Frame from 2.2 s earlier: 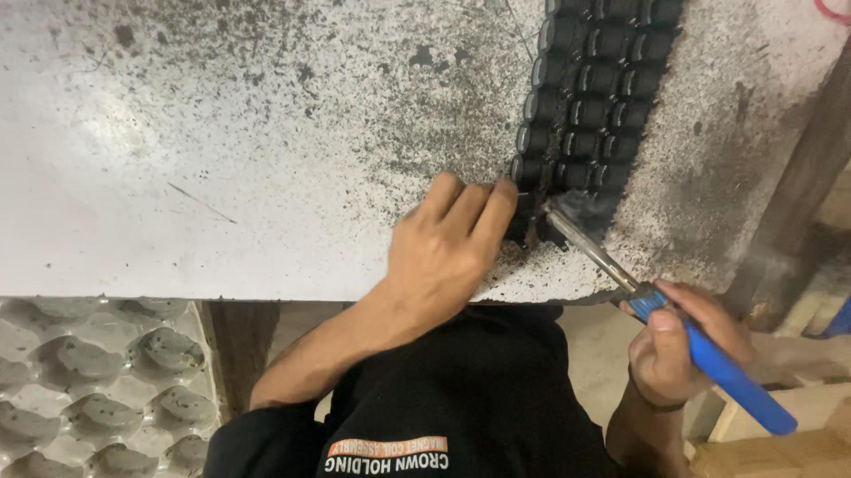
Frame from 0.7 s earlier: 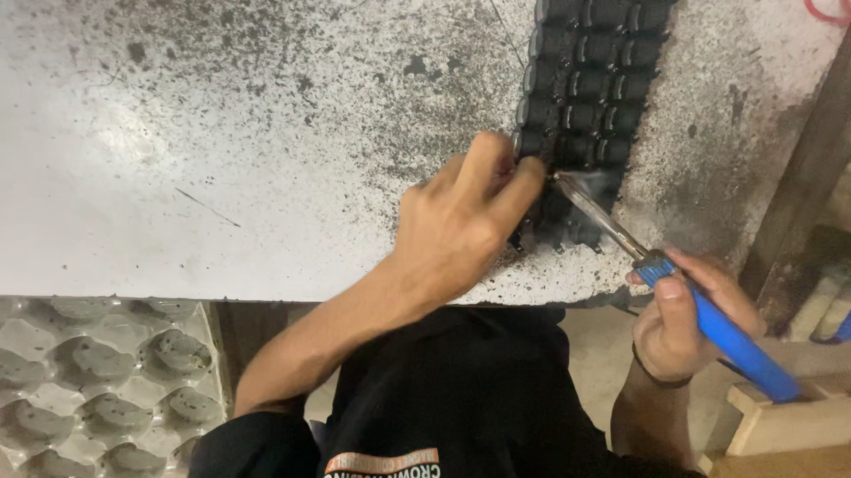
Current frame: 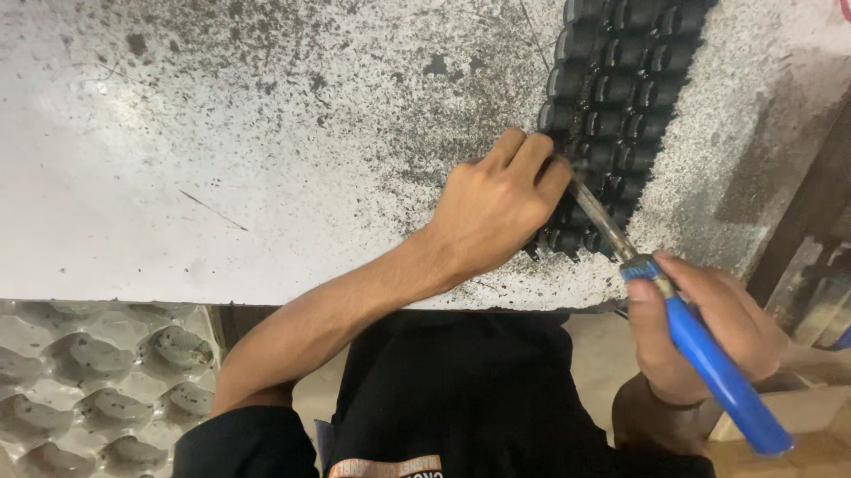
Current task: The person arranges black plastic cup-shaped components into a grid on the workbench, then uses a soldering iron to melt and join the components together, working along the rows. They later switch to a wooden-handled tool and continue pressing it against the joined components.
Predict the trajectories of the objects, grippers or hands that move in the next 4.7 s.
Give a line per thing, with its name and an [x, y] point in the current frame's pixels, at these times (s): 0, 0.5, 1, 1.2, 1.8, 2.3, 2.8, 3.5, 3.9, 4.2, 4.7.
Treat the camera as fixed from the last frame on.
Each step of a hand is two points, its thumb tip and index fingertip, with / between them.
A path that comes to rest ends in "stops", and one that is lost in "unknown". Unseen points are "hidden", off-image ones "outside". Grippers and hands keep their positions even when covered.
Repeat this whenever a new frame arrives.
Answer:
blue-handled soldering iron: [670, 305] [706, 272] [700, 263] [694, 260] [716, 241] [711, 228] [735, 215] [728, 190] [757, 176] [750, 156] [767, 134]
thin solder wire: hidden hidden [579, 131] [578, 125] [579, 115] [580, 107] hidden hidden hidden hidden [606, 34]
left hand: [535, 186]/[548, 166] [585, 133]/[605, 111] [544, 148]/[554, 130] [545, 150]/[559, 131] [558, 103]/[578, 67] [538, 131]/[552, 107] [540, 127]/[548, 104] [554, 105]/[559, 86] [545, 107]/[568, 72] [597, 11]/outside [566, 56]/[576, 37]
right hand: [634, 282]/[668, 258] [703, 262]/[710, 239] [691, 253]/[714, 237] [672, 243]/[690, 220] [724, 236]/[725, 216] [694, 213]/[705, 198] [732, 191]/[732, 177] [708, 171]/[720, 158] [749, 159]/[750, 143] [761, 147]/[757, 132] [754, 114]/[765, 101]

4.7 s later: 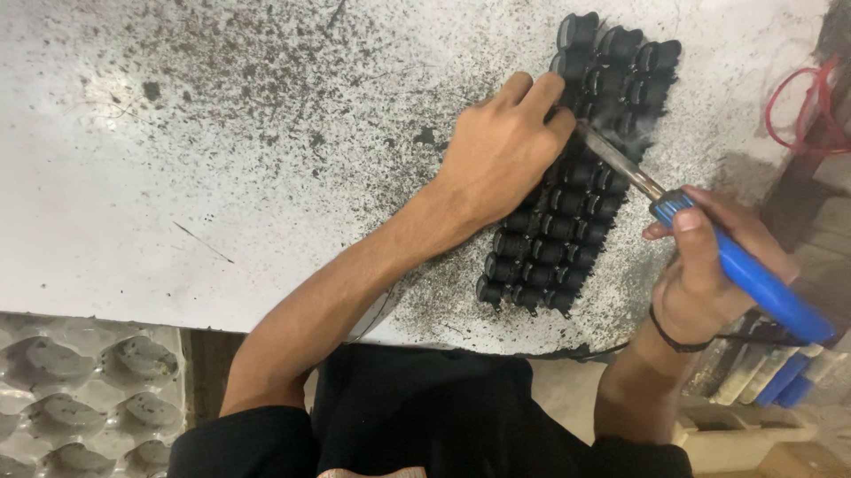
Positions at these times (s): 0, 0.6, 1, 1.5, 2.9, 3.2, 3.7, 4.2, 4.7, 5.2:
blue-handled soldering iron: [697, 230] [716, 229] [685, 201] [690, 190] [692, 189] [691, 186] [716, 146] [701, 144] [706, 145] [704, 137]
thin solder wire: [576, 122] [575, 119] [561, 71] [561, 74] [553, 76] [555, 75] [575, 23] [560, 36] [550, 29] [561, 22]
left hand: [541, 135]/[551, 120] [523, 133]/[556, 117] [522, 78]/[553, 59] [515, 80]/[552, 65] [527, 76]/[547, 68] [530, 84]/[545, 75] [549, 16]/[570, 8] [539, 39]/[552, 29] [532, 29]/[541, 23] [548, 27]/[557, 16]
right hand: [687, 213]/[698, 200] [695, 206]/[695, 189] [661, 181]/[670, 160] [656, 160]/[670, 138] [665, 165]/[674, 142] [661, 161]/[670, 140] [687, 121]/[692, 100] [667, 116]/[674, 97] [664, 111]/[676, 89] [662, 104]/[672, 87]

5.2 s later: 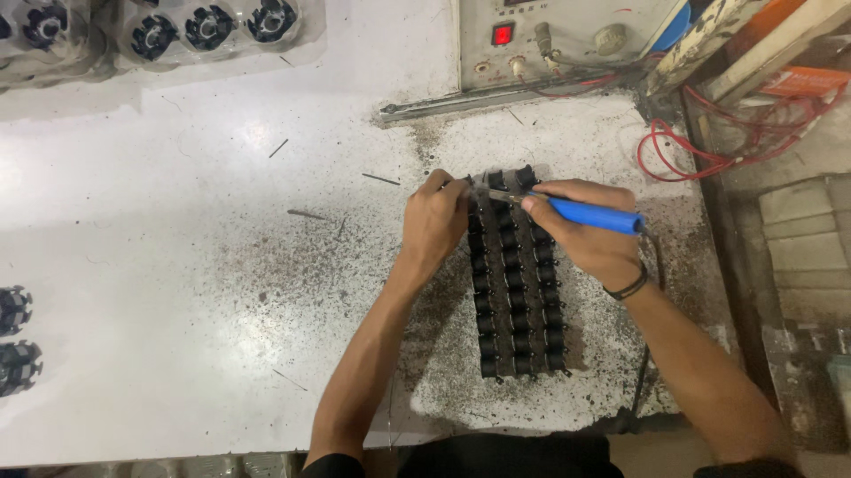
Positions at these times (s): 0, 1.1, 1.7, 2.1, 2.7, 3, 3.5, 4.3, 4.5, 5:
blue-handled soldering iron: [558, 208] outside outside outside hidden hidden hidden hidden hidden hidden
cream wooden-handled soldering iron: hidden outside outside outside [584, 354] [608, 385] [598, 431] [595, 423] [597, 422] [592, 429]
thin solder wire: [471, 186] [584, 436] [575, 431] [590, 437] [595, 382] [620, 413] [496, 365] stops
left hand: [464, 191]/[467, 185] [568, 440]/[578, 430] [562, 437]/[574, 427] [577, 441]/[585, 432] [588, 380]/[599, 374] [600, 412]/[615, 402] [481, 381]/[487, 361] [491, 388]/[496, 365] stops
right hand: [532, 202]/[537, 191] outside [816, 379]/outside outside [588, 446]/[591, 448] [626, 442]/[624, 371] [601, 439]/[597, 409] [602, 428]/[591, 401] [607, 426]/[597, 401] [593, 432]/[590, 403]

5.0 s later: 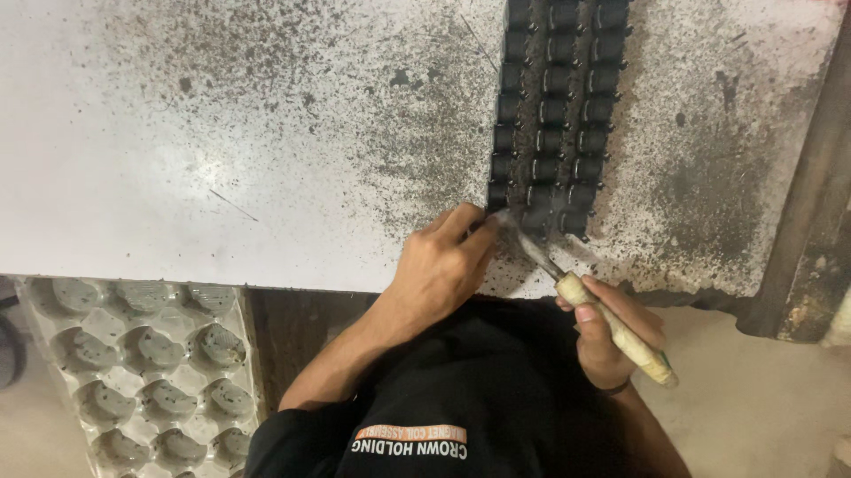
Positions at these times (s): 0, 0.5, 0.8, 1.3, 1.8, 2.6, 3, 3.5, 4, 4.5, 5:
cream wooden-handled soldering iron: [585, 300] [594, 293] [643, 286] [595, 272] [596, 266] [603, 264] [603, 262] [623, 245] [606, 242] [606, 238] [612, 237]
thin solder wire: [499, 216] [504, 216] [504, 219] [507, 189] [510, 189] [511, 186] [509, 186] [514, 182] [512, 159] [512, 166] [517, 159]
left hand: [486, 250]/[495, 224] [485, 240]/[494, 219] [490, 234]/[495, 218] [490, 200]/[502, 190] [486, 208]/[504, 189] [490, 206]/[498, 189] [484, 212]/[498, 189] [491, 195]/[495, 186] [493, 176]/[503, 158] [494, 178]/[507, 170] [492, 179]/[508, 159]
right hand: [583, 303]/[586, 274] [598, 302]/[599, 273] [655, 297]/[668, 276] [600, 278]/[605, 256] [602, 270]/[603, 250] [611, 271]/[616, 251] [612, 266]/[620, 250] [633, 249]/[636, 232] [606, 244]/[618, 232] [611, 242]/[626, 232] [607, 240]/[621, 221]

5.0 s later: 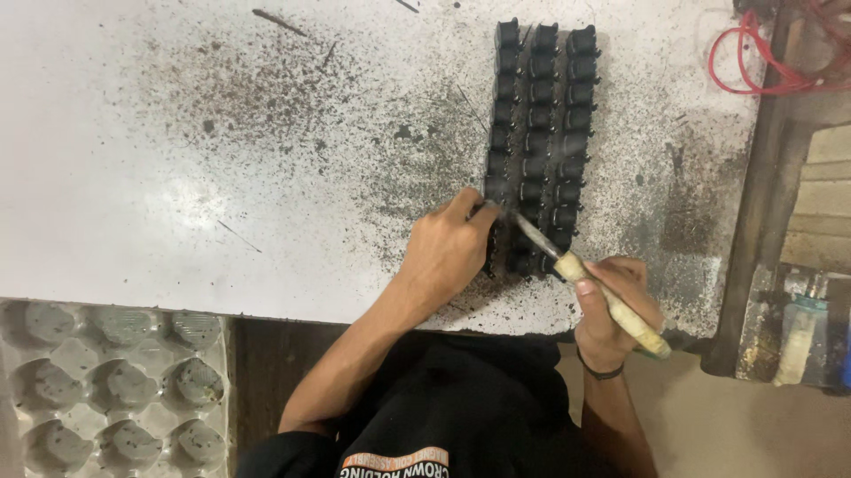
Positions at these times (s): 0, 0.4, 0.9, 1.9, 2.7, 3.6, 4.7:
cream wooden-handled soldering iron: [585, 279] [587, 277] [589, 279] [579, 250] [578, 248] [575, 228] [570, 225]
thin solder wire: [501, 208] [502, 206] [497, 203] [507, 185] [505, 180] [511, 131] [500, 152]
left hand: [478, 225]/[493, 208] [482, 219]/[490, 210] [481, 217]/[491, 210] [482, 202]/[496, 185] [481, 198]/[497, 182] [465, 163]/[490, 137] [469, 160]/[485, 155]
right hand: [581, 282]/[592, 266] [588, 284]/[593, 272] [590, 282]/[596, 272] [584, 252]/[587, 236] [583, 252]/[586, 236] [592, 234]/[588, 214] [580, 230]/[579, 211]

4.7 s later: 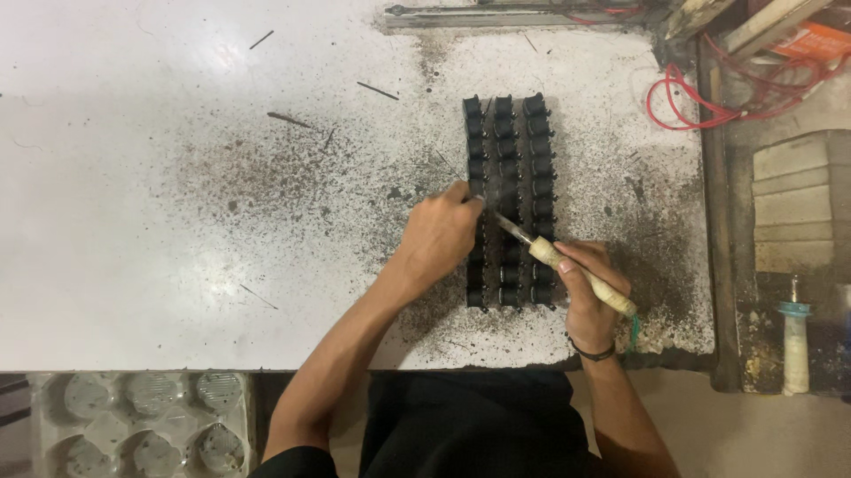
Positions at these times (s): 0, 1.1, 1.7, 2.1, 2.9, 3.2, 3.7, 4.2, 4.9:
cream wooden-handled soldering iron: [555, 259] [555, 255] [556, 237] [556, 235] [556, 236] [555, 235] [573, 205] [560, 211] [566, 209]
thin solder wire: [483, 202] [486, 210] [483, 185] [486, 183] [483, 183] [481, 180] [502, 83] [480, 166] [484, 166]
left hand: [456, 212]/[470, 206] [456, 212]/[469, 214] [464, 195]/[475, 186] [465, 192]/[475, 185] [467, 193]/[477, 184] [470, 191]/[476, 181] [463, 127]/[488, 111] [466, 172]/[472, 166] [470, 172]/[477, 165]
right hand: [564, 262]/[560, 245] [566, 260]/[563, 243] [563, 241]/[560, 226] [566, 237]/[562, 223] [567, 237]/[565, 223] [564, 240]/[561, 224] [585, 206]/[580, 193] [566, 212]/[562, 200] [575, 211]/[568, 199]

